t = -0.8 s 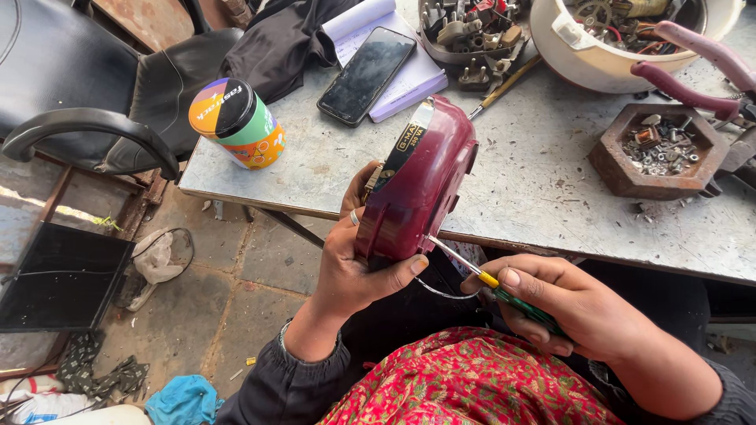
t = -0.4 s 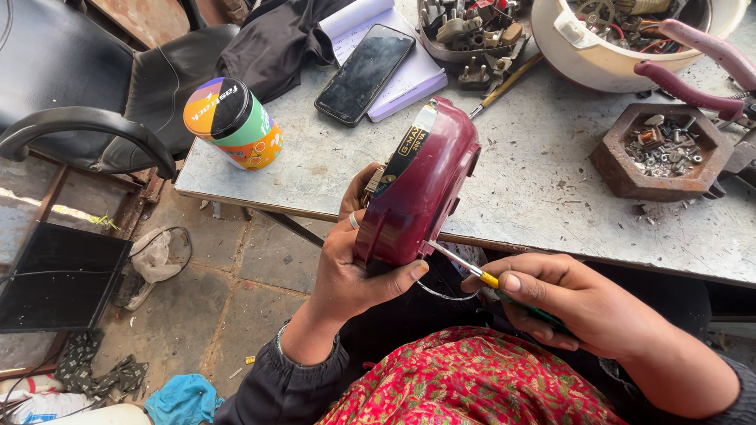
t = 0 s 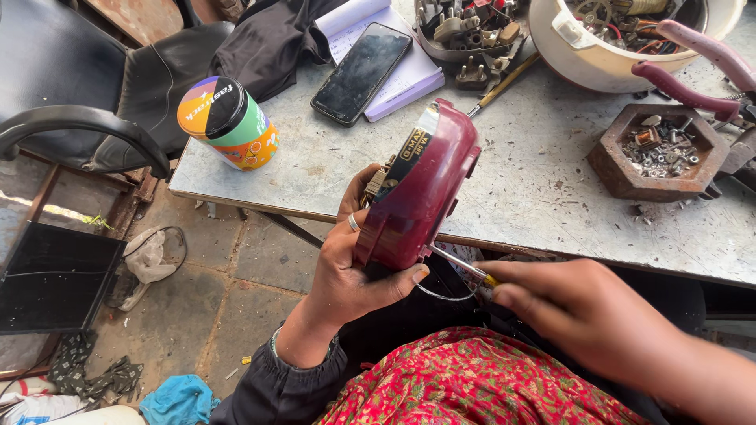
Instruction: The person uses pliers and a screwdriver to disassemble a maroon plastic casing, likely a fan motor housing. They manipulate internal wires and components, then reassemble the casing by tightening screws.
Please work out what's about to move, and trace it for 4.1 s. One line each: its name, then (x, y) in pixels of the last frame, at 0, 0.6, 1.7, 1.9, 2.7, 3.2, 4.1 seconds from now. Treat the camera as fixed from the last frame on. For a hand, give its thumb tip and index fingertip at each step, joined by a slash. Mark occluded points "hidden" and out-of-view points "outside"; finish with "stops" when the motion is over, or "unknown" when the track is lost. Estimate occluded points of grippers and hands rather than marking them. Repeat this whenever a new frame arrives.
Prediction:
left hand: (424, 272)/(413, 248) (426, 264)/(417, 230) (424, 270)/(414, 234) (425, 269)/(413, 235) (424, 270)/(414, 248) stops
right hand: (501, 297)/(478, 265) (506, 274)/(470, 282) (506, 273)/(464, 288) (506, 272)/(468, 289) (510, 270)/(469, 285) (506, 280)/(472, 275) (484, 307)/(459, 252)

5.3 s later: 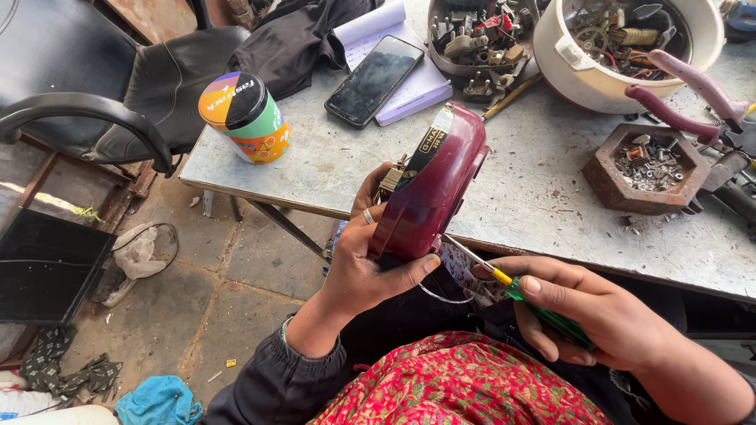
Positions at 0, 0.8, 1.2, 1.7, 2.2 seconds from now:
right hand: (531, 277)/(482, 267) (513, 296)/(482, 259) (514, 292)/(485, 257) (514, 290)/(477, 268) (517, 303)/(495, 252)

